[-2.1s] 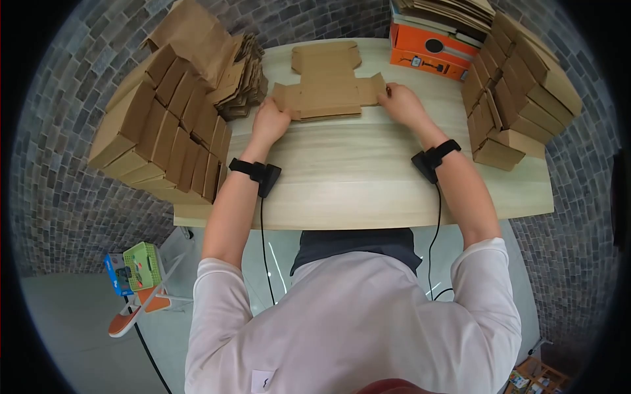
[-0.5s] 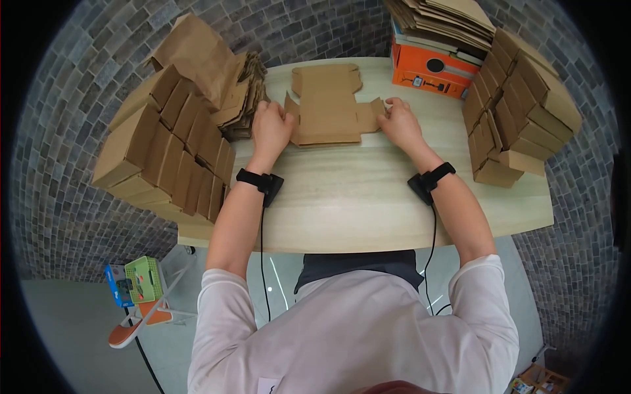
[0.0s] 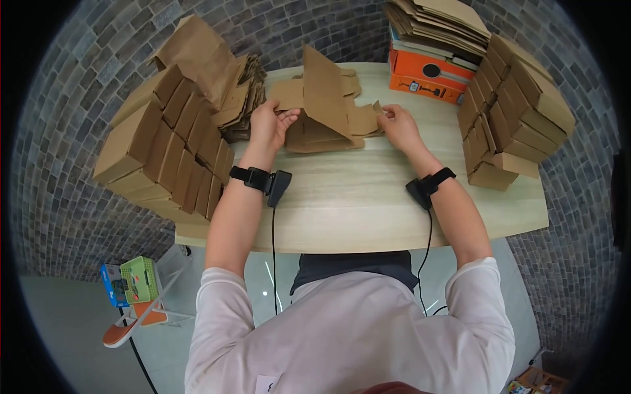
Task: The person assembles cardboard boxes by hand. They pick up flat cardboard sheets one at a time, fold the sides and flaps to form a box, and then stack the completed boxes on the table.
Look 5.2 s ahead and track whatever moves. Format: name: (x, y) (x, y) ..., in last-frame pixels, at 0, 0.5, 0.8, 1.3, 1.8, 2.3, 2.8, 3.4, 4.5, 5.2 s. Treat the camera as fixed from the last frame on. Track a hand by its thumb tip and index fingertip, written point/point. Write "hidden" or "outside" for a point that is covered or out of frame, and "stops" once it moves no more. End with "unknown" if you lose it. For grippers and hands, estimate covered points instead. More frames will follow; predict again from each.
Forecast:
brown cardboard mailer box: (323, 98) (311, 159) (320, 195) (341, 217) (347, 223) (350, 220) (351, 229) (349, 244) (354, 220) (353, 223)
left hand: (276, 101)/(284, 99) (266, 202)/(264, 185) (271, 237)/(262, 209) (311, 243)/(300, 220) (309, 249)/(312, 211) (311, 235)/(307, 204) (337, 233)/(328, 200) (315, 272)/(331, 232) (318, 231)/(313, 194) (311, 237)/(324, 220)
right hand: (378, 117)/(386, 108) (374, 156)/(380, 153) (381, 195)/(379, 192) (377, 233)/(392, 223) (391, 237)/(382, 210) (390, 231)/(389, 203) (380, 227)/(383, 190) (382, 262)/(371, 211) (384, 222)/(388, 191) (390, 226)/(383, 212)

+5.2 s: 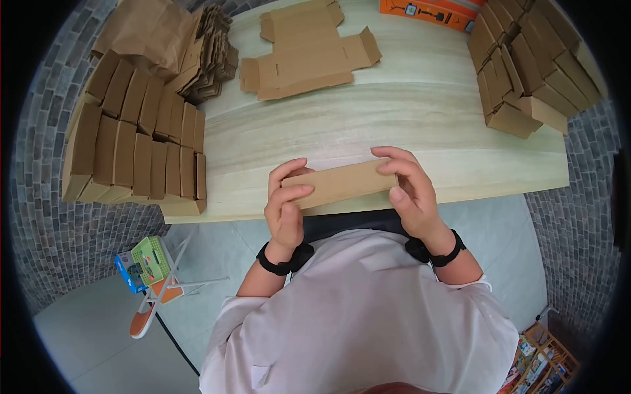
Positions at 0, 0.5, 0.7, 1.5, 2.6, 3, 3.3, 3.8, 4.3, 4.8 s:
brown cardboard mailer box: (341, 185) (333, 187) (335, 192) (336, 189) (333, 189) (334, 190) (334, 192) stops
left hand: (290, 208)/(305, 183) (289, 221)/(274, 177) (286, 211)/(277, 187) (275, 201)/(273, 199) (272, 189)/(270, 171) (272, 191)/(271, 176) (276, 202)/(273, 179) (269, 210)/(269, 195) (270, 215)/(264, 185) (270, 210)/(278, 185)
right hand: (390, 187)/(381, 167) (382, 194)/(388, 151) (374, 202)/(387, 155) (373, 204)/(380, 171) (371, 203)/(377, 168) (372, 202)/(377, 167) (373, 203)/(376, 168) stops

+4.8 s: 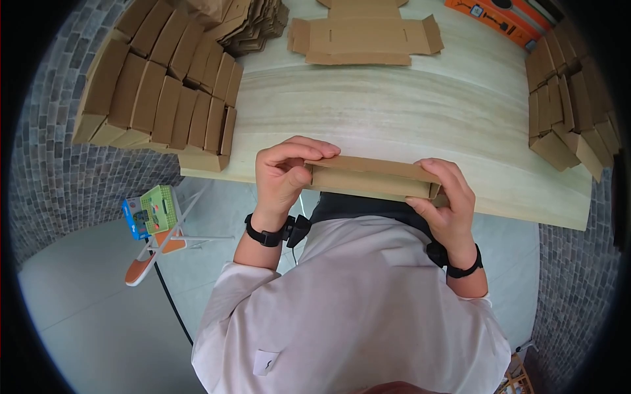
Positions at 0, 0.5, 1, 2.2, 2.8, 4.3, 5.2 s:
brown cardboard mailer box: (374, 178) (371, 177) (372, 175) (398, 138) (486, 139) (495, 48) (495, 48)
brown cardboard mailer box: (364, 29) (364, 29) (364, 29) (364, 29) (364, 29) (361, 20) (383, 147)
left hand: (307, 182)/(318, 156) (307, 180)/(318, 153) (315, 196)/(317, 167) (345, 185)/(343, 148) (430, 177)/(440, 131) (312, 44)/(295, 27) (335, 236)/(323, 172)

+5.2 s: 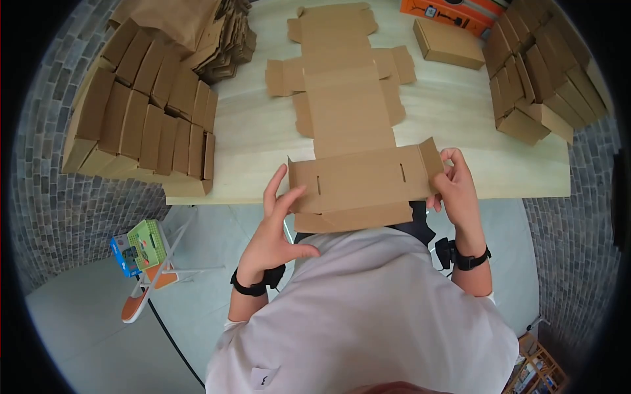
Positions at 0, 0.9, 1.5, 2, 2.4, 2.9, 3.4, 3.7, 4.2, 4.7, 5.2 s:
brown cardboard mailer box: (355, 153) (359, 149) (352, 145) (347, 143) (346, 143) (346, 142) (354, 156) (362, 168) (353, 164) (365, 181) (358, 173)
left hand: (322, 242)/(302, 182) (325, 210)/(309, 206) (332, 211)/(323, 209) (322, 202)/(331, 191) (306, 188)/(288, 153) (307, 173)/(296, 131) (317, 172)/(302, 129) (330, 169)/(303, 136) (335, 159)/(315, 128) (329, 199)/(323, 143) (324, 182)/(319, 140)
right hand: (433, 175)/(438, 162) (427, 187)/(432, 174) (421, 190)/(427, 177) (388, 188)/(401, 166) (396, 177)/(406, 147) (399, 180)/(396, 156) (396, 177)/(400, 134) (394, 172)/(390, 135) (385, 175)/(402, 119) (395, 186)/(391, 132) (393, 199)/(387, 140)

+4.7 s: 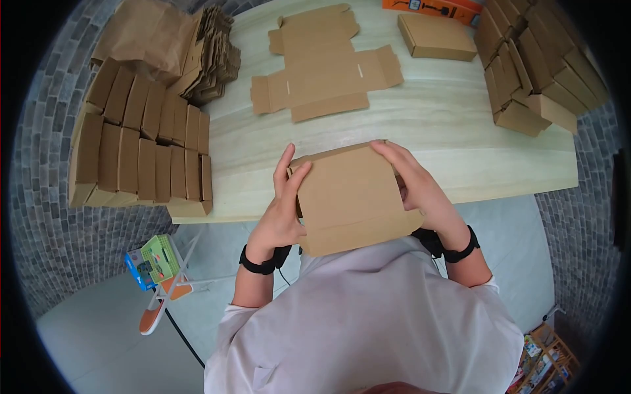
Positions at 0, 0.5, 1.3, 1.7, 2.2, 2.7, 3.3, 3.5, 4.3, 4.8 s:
brown cardboard mailer box: (351, 197) (344, 189) (334, 186) (334, 189) (335, 191) (338, 195) (346, 156) (355, 152) (440, 25) (436, 23)
left hand: (322, 213)/(308, 160) (314, 197)/(304, 158) (277, 206)/(267, 152) (272, 207)/(282, 161) (277, 212)/(293, 181) (294, 211)/(295, 188) (312, 191)/(293, 159) (317, 204)/(305, 168) (424, 47)/(404, 24) (422, 47)/(399, 26)
right hand: (386, 197)/(376, 142) (384, 210)/(372, 152) (382, 195)/(388, 141) (393, 179)/(375, 152) (389, 190)/(380, 163) (383, 191)/(381, 170) (403, 182)/(402, 154) (403, 187)/(407, 149) (458, 32)/(478, 33) (458, 33)/(477, 34)

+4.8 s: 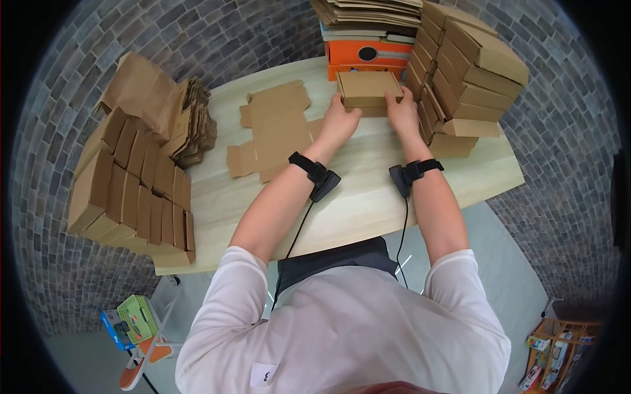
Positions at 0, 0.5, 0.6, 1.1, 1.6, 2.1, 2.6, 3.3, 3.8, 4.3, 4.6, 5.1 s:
brown cardboard mailer box: (281, 130) (281, 130) (281, 130) (283, 158) (297, 213) (299, 218) (299, 214) (305, 229) (303, 232) (305, 224) (303, 216) (299, 222)
left hand: (357, 110)/(340, 96) (296, 128)/(283, 108) (259, 142)/(244, 126) (234, 189)/(229, 185) (275, 245)/(266, 241) (272, 255)/(262, 233) (267, 249)/(257, 211) (290, 235)/(270, 203) (286, 268)/(280, 228) (271, 242)/(271, 229) (265, 217)/(264, 202) (253, 234)/(265, 202)
right hand: (386, 92)/(403, 87) (351, 123)/(362, 102) (342, 130)/(351, 113) (336, 153)/(342, 156) (341, 219)/(356, 218) (340, 216)/(347, 198) (347, 220)/(335, 197) (333, 221)/(327, 185) (341, 250)/(323, 221) (344, 227)/(340, 205) (337, 204)/(336, 188) (337, 210)/(326, 179)

